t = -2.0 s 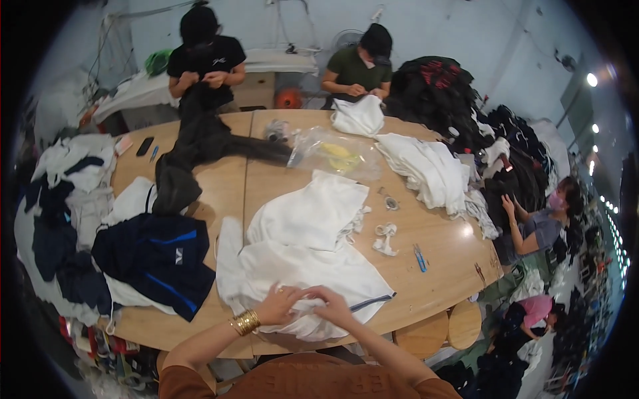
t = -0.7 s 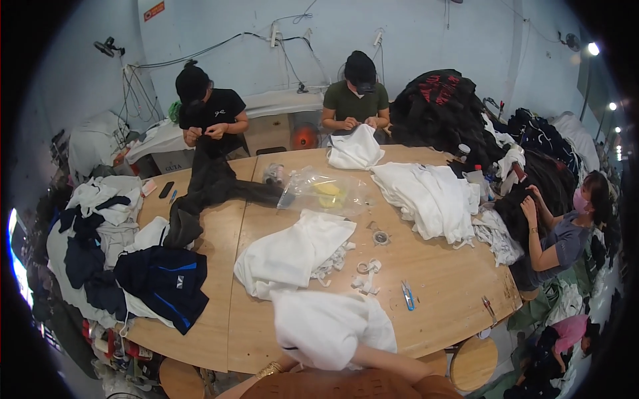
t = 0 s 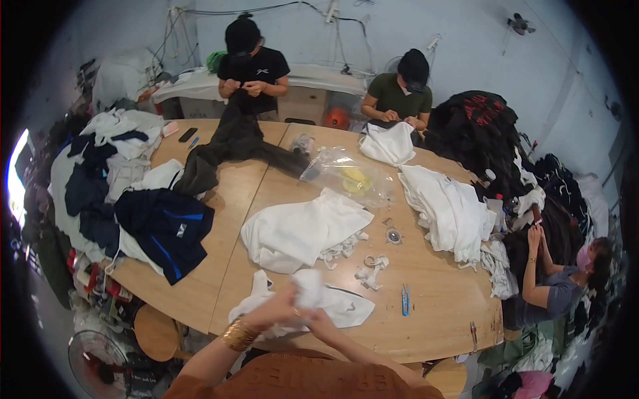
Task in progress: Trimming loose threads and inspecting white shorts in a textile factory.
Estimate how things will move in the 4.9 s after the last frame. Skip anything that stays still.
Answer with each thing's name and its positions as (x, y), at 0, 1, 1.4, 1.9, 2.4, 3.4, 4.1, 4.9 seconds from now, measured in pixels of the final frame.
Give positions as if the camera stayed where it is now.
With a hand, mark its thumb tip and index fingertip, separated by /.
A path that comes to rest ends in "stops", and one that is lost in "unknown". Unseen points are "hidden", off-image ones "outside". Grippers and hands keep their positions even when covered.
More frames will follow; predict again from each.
white shorts with navy stripe: (305, 302) (298, 298) (249, 282) (265, 265) (212, 248) (156, 220) stops
left hand: (306, 313)/(306, 292) (220, 306)/(223, 292) (265, 288)/(261, 268) (209, 289)/(205, 276) (141, 229)/(149, 225) (241, 289)/(249, 280) (270, 246)/(272, 240) (238, 240)/(235, 221)
right hand: (307, 312)/(300, 306) (393, 253)/(385, 246) (270, 296)/(273, 270) (336, 207)/(327, 193) (284, 205)/(281, 198) (343, 341)/(341, 339) (402, 309)/(407, 303) (447, 257)/(462, 253)

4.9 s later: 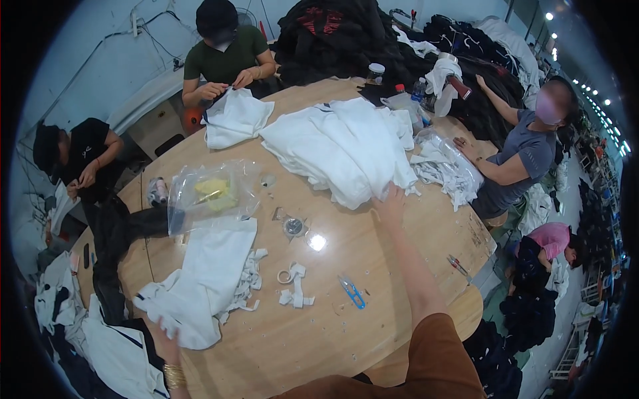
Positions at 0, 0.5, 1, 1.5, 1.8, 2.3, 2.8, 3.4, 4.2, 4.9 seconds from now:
white shorts with drawstring and navy stripe: (344, 148) (353, 151) (412, 118) (220, 334) (220, 397) (246, 363) (240, 365) (236, 363) (243, 354) (222, 394)
folded white shorts: (200, 281) (164, 315) stops
small tape roll with white scraps: (294, 285) (294, 285) (294, 285) (291, 281) (290, 279) (294, 221) stops
left hand: (177, 331)/(162, 317) (218, 326)/(206, 311) (220, 346)/(198, 329) (257, 368)/(233, 348) (220, 382)/(221, 374) (211, 369)/(218, 354) (215, 397)/(206, 390) (217, 337)/(215, 329) (224, 299)/(231, 301) (228, 385)/(231, 356)
right hand: (380, 199)/(395, 184) (412, 150)/(413, 152) (471, 60)/(454, 53) (214, 282)/(199, 262) (296, 298)/(294, 276) (273, 335)/(264, 316) (295, 306)/(284, 295) (278, 365)/(272, 357) (263, 393)/(260, 386) (241, 374)/(238, 354)

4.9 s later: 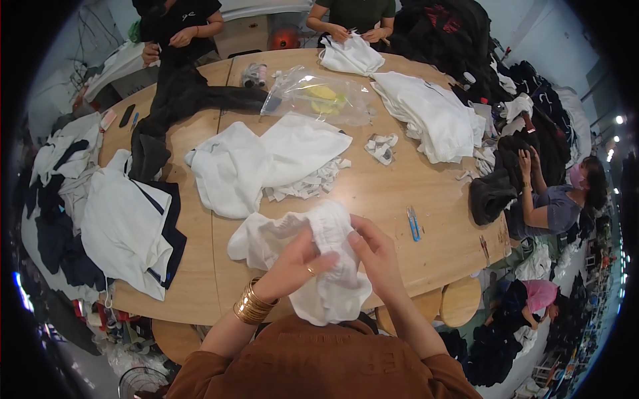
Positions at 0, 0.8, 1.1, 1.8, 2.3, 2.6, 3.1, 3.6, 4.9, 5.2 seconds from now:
white shorts with drawstring and navy stripe: (315, 259) (321, 269) (283, 282) (256, 270) (252, 261) (249, 275) (262, 257) (295, 250) (291, 240) (286, 244)
blue thread snips: (413, 224) (413, 224) (413, 224) (413, 224) (413, 224) (413, 224) (413, 224) (413, 224) (410, 225) (394, 249)
left hand: (331, 247)/(335, 220) (269, 294)/(274, 287) (205, 319)/(199, 308) (176, 287)/(178, 279) (147, 289)/(143, 283) (165, 282)/(160, 275) (184, 269)/(180, 259) (196, 351)/(256, 363) (296, 255)/(299, 240) (301, 256)/(311, 244)
right hand: (347, 239)/(345, 218) (375, 270)/(380, 261) (389, 307)/(402, 285) (356, 257)/(365, 209) (403, 196)/(418, 197) (373, 247)/(384, 239) (362, 127)/(367, 111) (372, 268)/(376, 259) (409, 230)/(415, 224) (395, 247)/(392, 246)

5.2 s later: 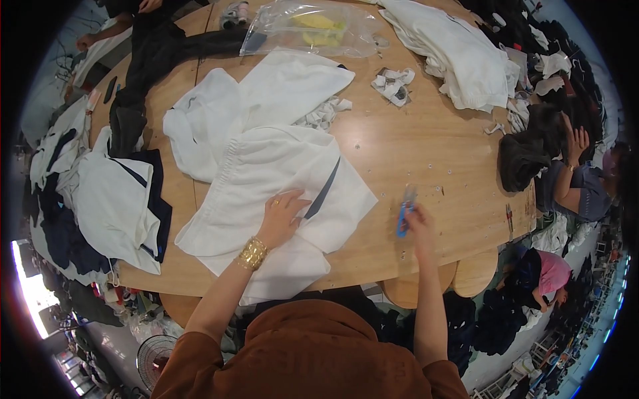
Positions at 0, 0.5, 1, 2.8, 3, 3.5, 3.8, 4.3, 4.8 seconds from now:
white shorts with drawstring and navy stripe: (278, 204) (256, 219) (240, 223) (225, 218) (220, 223) (221, 226) (222, 224) (223, 224) (227, 223)
blue thread snips: (405, 212) (346, 216) (364, 208) (333, 261) (303, 284) (305, 266) (326, 265) (302, 273) (305, 273)
left hand: (295, 218)/(306, 203) (299, 212)/(306, 218) (280, 221)/(300, 219) (264, 236)/(275, 217) (269, 248)/(281, 228) (275, 255)/(289, 242) (273, 256)/(285, 242) (273, 256)/(286, 244) (281, 261)/(289, 243)
right hand: (408, 209)/(405, 207) (329, 215)/(334, 206) (346, 213)/(350, 213) (322, 250)/(322, 235) (304, 259)/(298, 244) (302, 248)/(302, 244) (316, 246)/(320, 235) (316, 262)/(326, 250) (314, 263)/(325, 251)

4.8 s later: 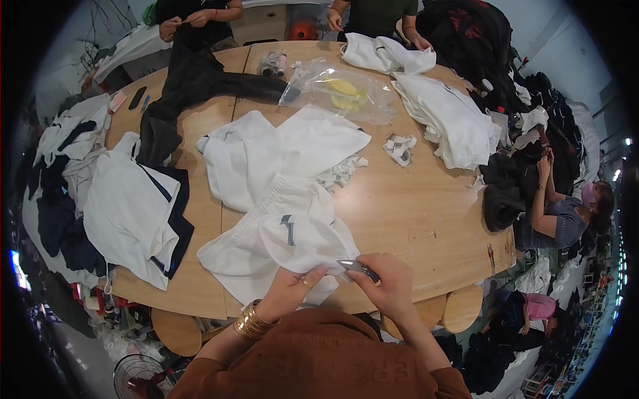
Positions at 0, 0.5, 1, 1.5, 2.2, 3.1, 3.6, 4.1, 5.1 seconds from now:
blue thread snips: (359, 269) (360, 272) (355, 274) (357, 285) (359, 273) (361, 273) (357, 264) (355, 262) (326, 284)
left hand: (324, 272)/(330, 259) (327, 277)/(333, 271) (327, 278)/(334, 271) (328, 277)/(335, 268) (321, 270)/(329, 267) (324, 264)/(332, 265) (320, 263)/(327, 259) (321, 265)/(329, 260) (310, 300)/(308, 283)
right hand: (352, 273)/(360, 264) (353, 277)/(360, 264) (349, 281)/(356, 268) (346, 273)/(347, 263) (350, 278)/(363, 268) (342, 265)/(344, 255) (347, 271)/(361, 263) (346, 267)/(359, 258) (313, 288)/(318, 283)

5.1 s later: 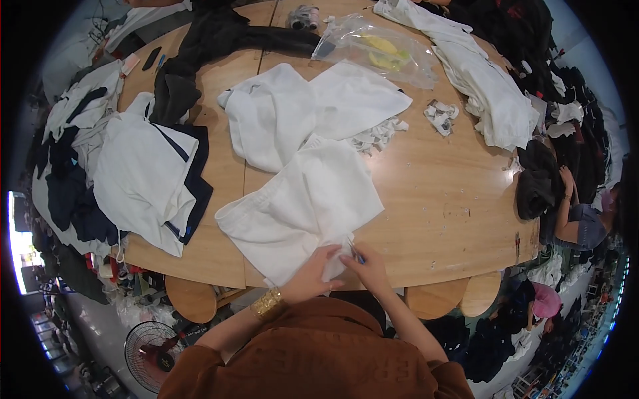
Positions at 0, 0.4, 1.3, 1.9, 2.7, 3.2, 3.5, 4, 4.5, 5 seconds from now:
white shorts with drawstring and navy stripe: (302, 211) (291, 213) (269, 207) (261, 212) (249, 212) (327, 201) (347, 210) (347, 211) (338, 218) (334, 217)
blue thread snips: (357, 255) (346, 227) (299, 209) (312, 210) (305, 222) (279, 216) (292, 214) (314, 211) (296, 207) (285, 214)
left hand: (340, 272)/(339, 253) (279, 220)/(291, 210) (278, 225)/(284, 203) (240, 223)/(252, 220) (270, 231)/(283, 230) (257, 207)/(274, 208) (290, 206)/(306, 207) (294, 198)/(302, 201) (259, 197)/(269, 196) (260, 199)/(267, 205)
right hand: (343, 259)/(349, 253) (323, 229)/(325, 215) (289, 214)/(291, 206) (290, 222)/(295, 223) (281, 223)/(285, 212) (273, 223)/(278, 214) (291, 209)/(301, 190) (302, 216)/(316, 216) (290, 215)/(302, 210) (283, 222)/(287, 216)

